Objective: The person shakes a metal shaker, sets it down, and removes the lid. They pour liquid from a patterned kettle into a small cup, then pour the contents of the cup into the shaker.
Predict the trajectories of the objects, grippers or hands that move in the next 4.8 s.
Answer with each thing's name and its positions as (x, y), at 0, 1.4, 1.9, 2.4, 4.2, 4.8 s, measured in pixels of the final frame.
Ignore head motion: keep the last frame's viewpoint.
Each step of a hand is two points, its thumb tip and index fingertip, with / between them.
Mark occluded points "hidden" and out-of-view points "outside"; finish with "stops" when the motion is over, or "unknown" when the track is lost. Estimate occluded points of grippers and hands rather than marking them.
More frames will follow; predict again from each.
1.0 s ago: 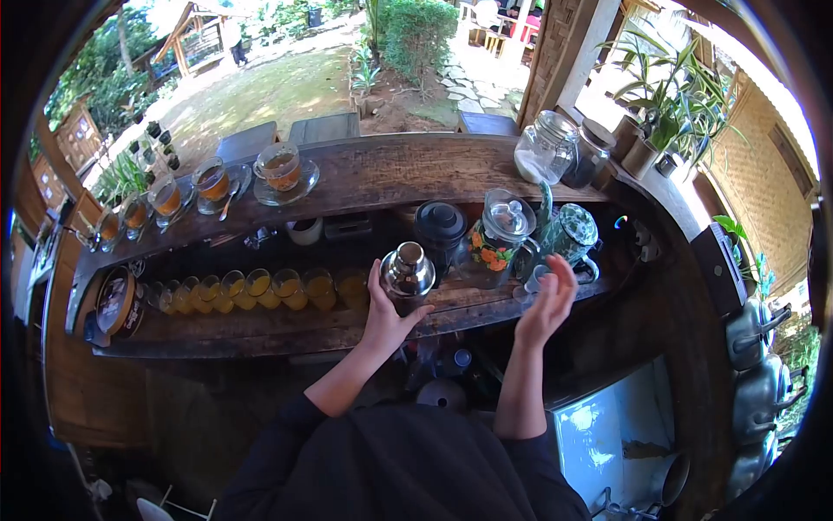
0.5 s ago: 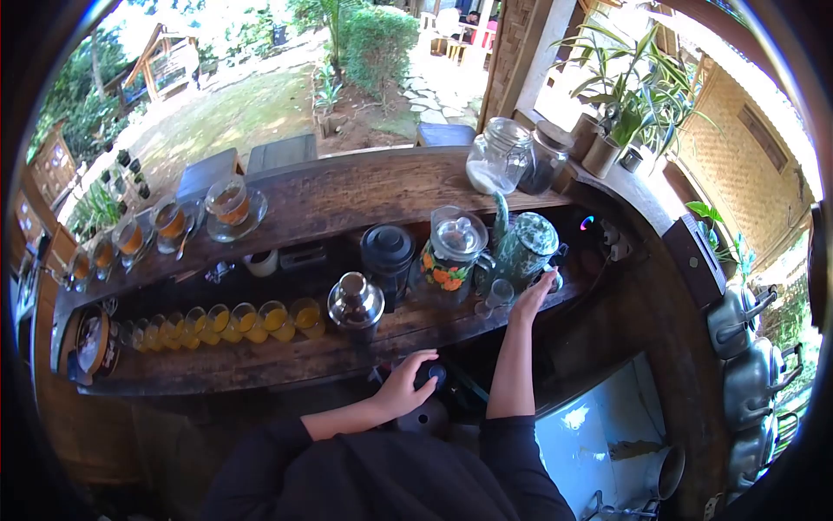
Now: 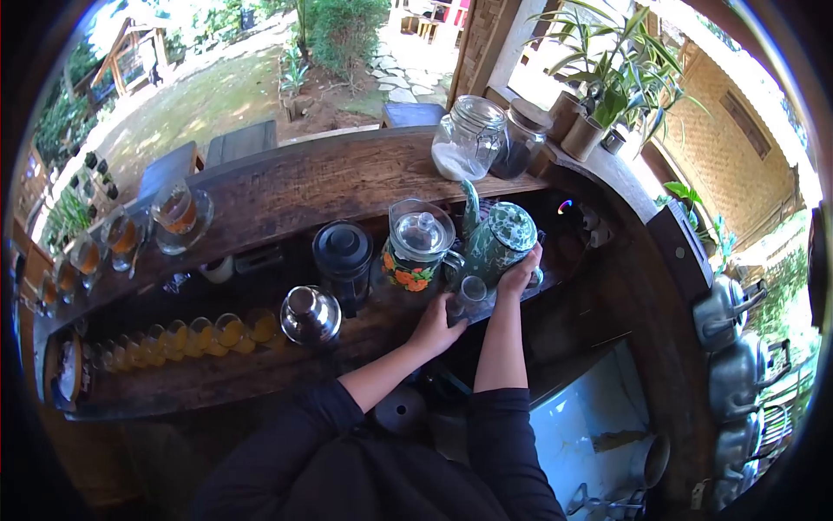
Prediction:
green patterned enamel kettle: (500, 241) (502, 428) (468, 432) (450, 442) (517, 281) (513, 263)
small clear measuring cup (jigger): (466, 298) (378, 405) (356, 421) (353, 424) (100, 410) (90, 383)
left hand: (468, 323)/(452, 292) (377, 424)/(382, 398) (357, 437)/(359, 409) (354, 442)/(356, 413) (110, 410)/(102, 408) unknown
right hand: (534, 250)/(529, 233) (547, 384)/(543, 366) (541, 372)/(536, 340) (528, 375)/(527, 343) (562, 285)/(570, 283) unknown

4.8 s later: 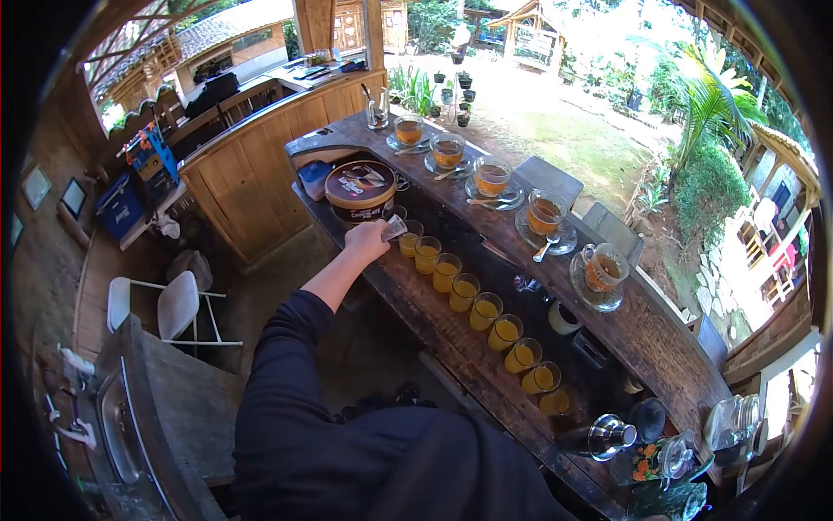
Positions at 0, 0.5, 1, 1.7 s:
green patterned enamel kettle: (662, 512) (670, 502) (674, 500) (680, 513)
small clear measuring cup (jigger): (392, 239) (401, 221) (446, 207) outside

